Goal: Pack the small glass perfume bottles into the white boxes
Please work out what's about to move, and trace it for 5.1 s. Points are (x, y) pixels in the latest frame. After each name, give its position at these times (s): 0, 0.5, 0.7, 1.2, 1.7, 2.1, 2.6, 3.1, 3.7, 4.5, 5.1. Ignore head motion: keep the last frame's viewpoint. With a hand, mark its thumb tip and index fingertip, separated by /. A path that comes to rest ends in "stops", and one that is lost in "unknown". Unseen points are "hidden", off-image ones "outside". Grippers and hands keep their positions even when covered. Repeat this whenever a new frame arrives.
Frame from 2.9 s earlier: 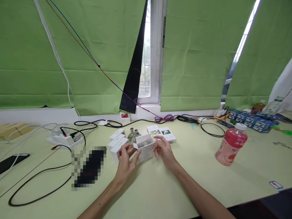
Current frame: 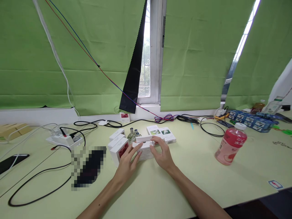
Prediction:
right hand: (152, 146)/(149, 141) (151, 147)/(147, 143) (150, 148)/(146, 142) (149, 149)/(143, 143) (148, 149)/(144, 143) (148, 149)/(144, 142) (147, 150)/(143, 142) (147, 151)/(143, 142) (148, 150)/(144, 142) (152, 146)/(148, 142) (149, 148)/(144, 142)

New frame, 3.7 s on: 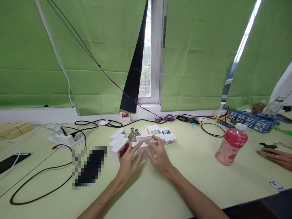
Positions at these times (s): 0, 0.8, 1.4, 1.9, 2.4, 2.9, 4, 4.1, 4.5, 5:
left hand: (141, 152)/(143, 142) (142, 152)/(143, 143) (141, 152)/(142, 143) (140, 152)/(143, 143) (140, 151)/(135, 141) (141, 152)/(140, 143) (141, 153)/(141, 147) (141, 153)/(141, 147) (140, 152)/(141, 147) (141, 151)/(139, 143)
right hand: (148, 150)/(145, 141) (153, 146)/(148, 142) (150, 148)/(144, 142) (149, 147)/(145, 141) (151, 144)/(145, 141) (150, 144)/(147, 141) (155, 138)/(151, 146) (156, 138)/(152, 147) (155, 139)/(153, 147) (153, 141)/(153, 143)

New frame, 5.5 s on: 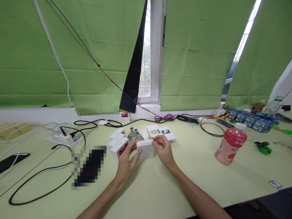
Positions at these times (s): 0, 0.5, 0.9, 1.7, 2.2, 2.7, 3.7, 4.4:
left hand: (140, 150)/(138, 142) (139, 150)/(140, 142) (137, 148)/(140, 143) (137, 149)/(140, 144) (139, 150)/(140, 144) (139, 150)/(141, 144) (138, 151)/(142, 145) (141, 153)/(144, 146)
right hand: (153, 141)/(154, 140) (153, 141)/(150, 139) stops

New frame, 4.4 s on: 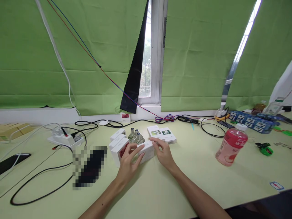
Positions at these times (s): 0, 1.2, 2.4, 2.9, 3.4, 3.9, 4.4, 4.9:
white perfume box: (145, 151) (142, 153) (146, 147) (147, 146) (148, 140) (148, 135) stops
left hand: (142, 153)/(144, 146) (145, 160)/(146, 146) (144, 157)/(141, 145) (146, 160)/(148, 159) (147, 163)/(151, 152) (148, 161)/(150, 144) (148, 161)/(151, 146) (148, 160)/(150, 153)
right hand: (154, 142)/(149, 140) (149, 147)/(144, 139) (152, 143)/(151, 140) (153, 142)/(153, 140) (162, 140)/(162, 134) (159, 142)/(160, 135) (160, 142)/(160, 136) (163, 139)/(162, 138)

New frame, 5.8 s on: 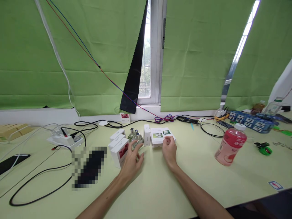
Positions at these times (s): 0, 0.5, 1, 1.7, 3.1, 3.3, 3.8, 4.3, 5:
white perfume box with green picture: (158, 136) (159, 139) (161, 144) (152, 157) (148, 161) (148, 161) (147, 160) (148, 162) (144, 157)
left hand: (142, 153)/(144, 146) (143, 154)/(145, 150) (148, 160)/(148, 151) (151, 167)/(152, 148) (150, 171)/(152, 147) (150, 171)/(151, 146) (148, 169)/(150, 146) (148, 172)/(152, 150) (144, 165)/(145, 145)
right hand: (165, 139)/(165, 139) (171, 137)/(172, 136) (173, 140)/(172, 137) (160, 146)/(158, 143) (154, 144)/(153, 142) (153, 143)/(152, 142) (152, 142)/(151, 142) (150, 143)/(150, 145) (156, 142)/(152, 148)

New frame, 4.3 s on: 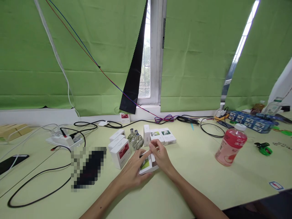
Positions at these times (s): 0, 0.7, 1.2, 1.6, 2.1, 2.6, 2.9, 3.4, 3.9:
white perfume box with green picture: (148, 163) (144, 158) (144, 158) (147, 162) (148, 163) (148, 164) (149, 167) (151, 172) (149, 168)
small round glass perfume bottle: (138, 142) (138, 142) (138, 142) (138, 142) (138, 144) (140, 145) (141, 147) (140, 149) (149, 149)
left hand: (148, 173)/(152, 150) (144, 165)/(145, 145) (146, 167)/(145, 147) (147, 172)/(148, 149) (148, 174)/(149, 151) (148, 175)/(149, 152) (149, 179)/(152, 155) (150, 186)/(155, 162) (149, 181)/(150, 160)
right hand: (150, 144)/(150, 145) (156, 142)/(152, 148) (148, 137)/(147, 137) (133, 136)/(135, 130) (137, 137)/(136, 133) (141, 137)/(134, 135) (134, 141)/(134, 139) (140, 145)/(138, 145) (151, 144)/(148, 144)

